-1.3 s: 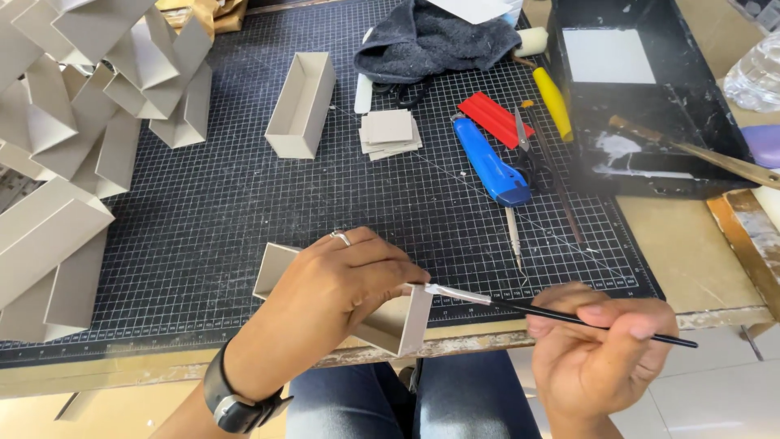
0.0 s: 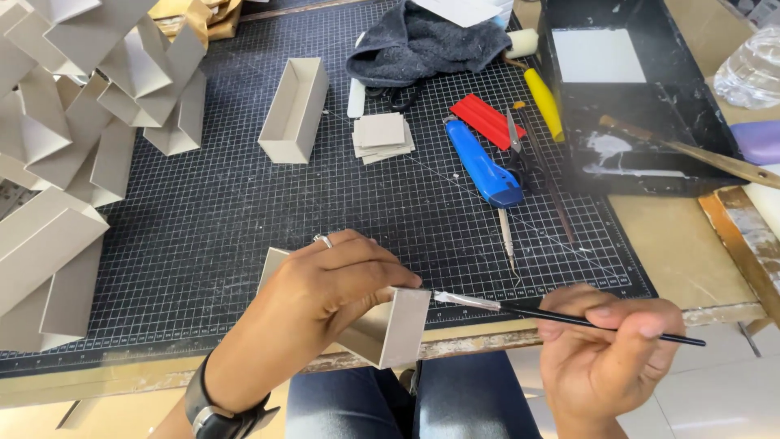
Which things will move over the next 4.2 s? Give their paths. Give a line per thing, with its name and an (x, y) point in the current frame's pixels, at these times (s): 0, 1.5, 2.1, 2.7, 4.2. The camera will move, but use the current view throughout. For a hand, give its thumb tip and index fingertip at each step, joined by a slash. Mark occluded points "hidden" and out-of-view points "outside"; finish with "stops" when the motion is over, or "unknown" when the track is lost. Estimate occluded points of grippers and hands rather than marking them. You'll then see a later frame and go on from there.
thin black-handled paintbrush: (569, 318) (558, 352) (566, 343) (556, 328) (578, 332)
grey open-top cardboard box: (360, 315) (351, 322) (354, 330) (356, 335) (352, 322)
left hand: (376, 280)/(415, 287) (372, 296)/(403, 295) (377, 302)/(408, 299) (386, 308)/(423, 283) (373, 295)/(408, 272)
right hand: (643, 318)/(606, 316) (663, 360)/(606, 345) (670, 352)/(613, 339) (662, 356)/(610, 328) (673, 359)/(627, 327)

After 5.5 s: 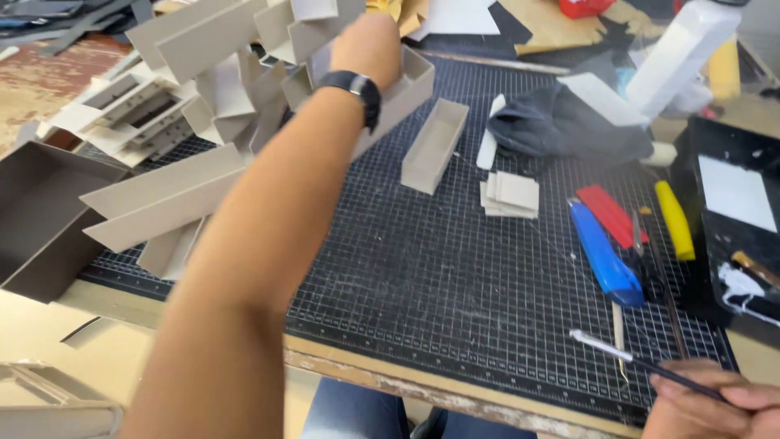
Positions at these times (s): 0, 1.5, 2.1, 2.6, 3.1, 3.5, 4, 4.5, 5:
thin black-handled paintbrush: (682, 380) (737, 365) outside outside outside outside outside outside outside
grey open-top cardboard box: (392, 100) (389, 141) stops
grey U-shaped cardboard channel: (165, 198) (202, 171) (472, 301) (480, 290) stops
small cardboard square: (517, 190) (517, 190) (517, 190) (517, 190) (529, 195) (563, 218) (566, 320) (552, 362) (546, 367)
left hand: (384, 49)/(386, 48) (203, 193)/(223, 145) (445, 299)/(489, 296) (507, 210)/(538, 178) (505, 212)/(549, 166) (530, 217)/(533, 219) (540, 319)/(548, 306) (525, 363)/(521, 352) (517, 365)/(515, 355)
right hand: (721, 367)/(696, 381) (758, 380)/(755, 377) outside outside outside outside outside outside outside

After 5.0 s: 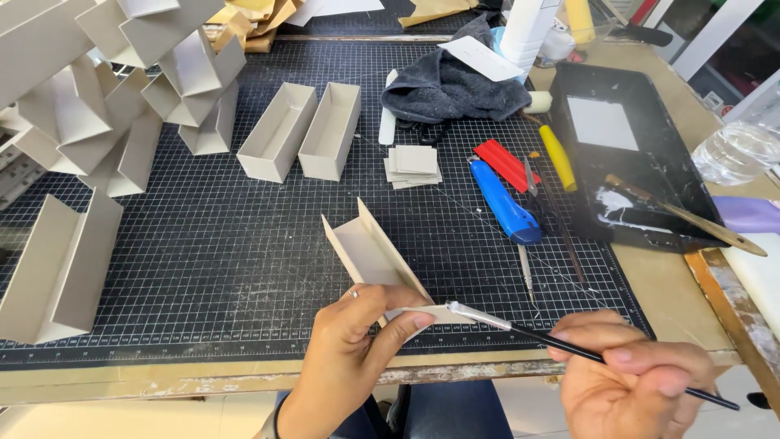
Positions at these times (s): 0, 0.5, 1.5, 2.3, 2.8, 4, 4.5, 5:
thin black-handled paintbrush: (590, 355) (597, 355) (602, 362) (724, 206) (693, 210) (593, 361) (591, 359) (575, 378)
small cardboard square: (436, 313) (424, 314) (420, 318) (407, 293) (429, 268) (461, 248) (464, 254) (467, 256)
left hand: (424, 320)/(422, 312) (417, 319)/(415, 314) (408, 320)/(408, 318) (401, 301)/(393, 295) (433, 281)/(413, 252) (453, 250)/(429, 268) (456, 255)/(430, 272) (459, 254)/(433, 269)
right hand: (676, 385)/(632, 358) (679, 373)/(633, 353) (686, 389)/(642, 362) (771, 184)/(735, 203) (733, 199)/(697, 211) (610, 392)/(633, 372) (590, 392)/(617, 371) (614, 416)/(611, 389)

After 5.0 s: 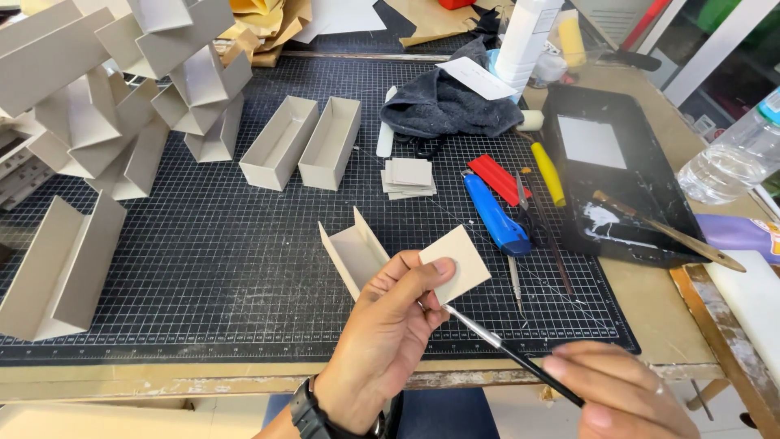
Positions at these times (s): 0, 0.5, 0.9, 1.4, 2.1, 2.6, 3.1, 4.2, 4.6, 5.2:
thin black-handled paintbrush: (555, 384) (584, 374) (610, 366) (657, 348) (637, 343) (711, 240) (677, 211) (641, 355) (632, 407) (618, 394)
small cardboard square: (455, 265) (460, 268) (460, 273) (470, 301) (465, 317) (471, 312) (457, 286) (458, 314) (478, 346) (470, 344)
left hand: (447, 263)/(421, 277) (450, 266)/(426, 282) (451, 272)/(425, 289) (461, 300)/(455, 294) (459, 310)/(457, 304) (462, 306)/(460, 300) (450, 282)/(445, 280) (445, 305)/(458, 299) (467, 335)/(483, 331) (461, 335)/(475, 328)
right hand: (591, 422)/(588, 395) (597, 434)/(631, 397) (623, 389)/(645, 378) (778, 377)/(715, 347) (735, 353)/(688, 342) outside/(733, 236) (717, 196)/(687, 206) (728, 369)/(678, 355) (714, 411)/(666, 407) (696, 397)/(652, 394)

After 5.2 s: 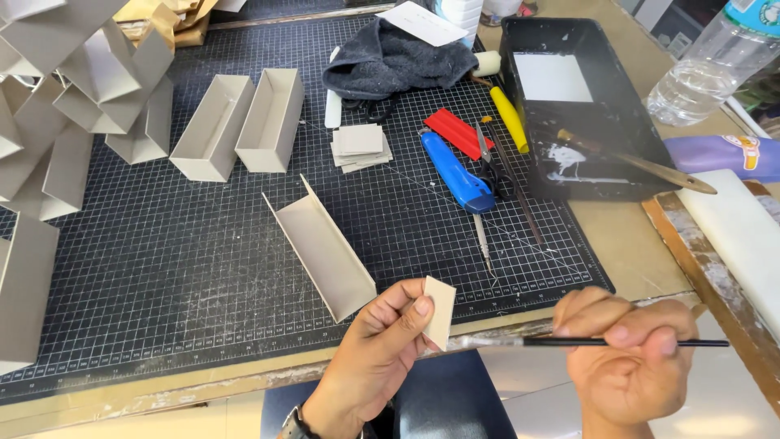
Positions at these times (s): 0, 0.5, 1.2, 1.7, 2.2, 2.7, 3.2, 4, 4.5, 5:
thin black-handled paintbrush: (587, 341) (592, 305) (582, 313) (592, 331) (621, 327) (605, 358) (580, 371) (599, 364) (624, 370) (609, 370)
small cardboard square: (438, 312) (438, 317) (439, 315) (441, 306) (446, 289) (442, 283) (442, 283) (441, 288) (464, 313) (453, 307)
left hand: (426, 305)/(442, 295) (426, 306)/(444, 298) (428, 305)/(446, 297) (428, 299)/(448, 291) (435, 288)/(428, 301) (432, 286)/(428, 292) (432, 286)/(428, 292) (432, 290)/(428, 294) (462, 320)/(456, 319) (449, 310)/(444, 315)
right hand: (664, 335)/(621, 337) (663, 301)/(618, 302) (651, 303)/(608, 306) (671, 321)/(622, 326) (713, 344)/(673, 327) (671, 391)/(623, 362) (626, 400)/(576, 379) (672, 399)/(619, 372) (711, 397)/(619, 370) (709, 418)/(614, 354)

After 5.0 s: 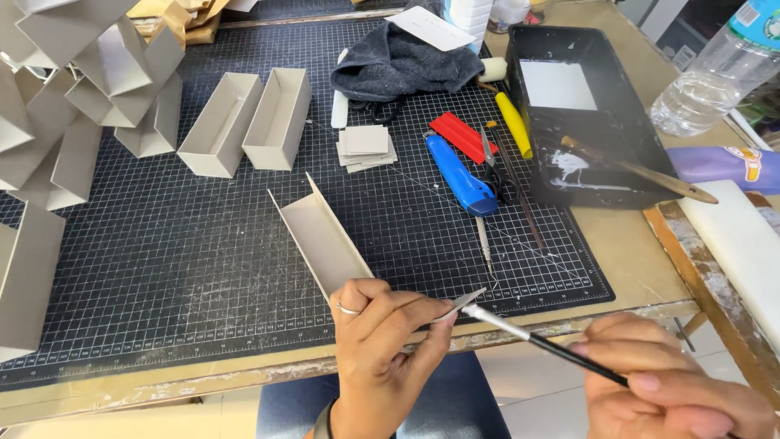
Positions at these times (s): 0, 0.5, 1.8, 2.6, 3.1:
thin black-handled paintbrush: (609, 374) (611, 366) (564, 369) (549, 370) (585, 370)
small cardboard square: (456, 306) (454, 305) (443, 301) stops
left hand: (452, 309)/(447, 314) (449, 310)/(446, 312) (441, 304)/(439, 307) (441, 304)/(438, 306) (436, 304)/(433, 305)
right hand: (709, 423)/(615, 359) (687, 410)/(647, 366) (629, 417)/(597, 387) (576, 400)/(570, 391) (668, 416)/(621, 375)

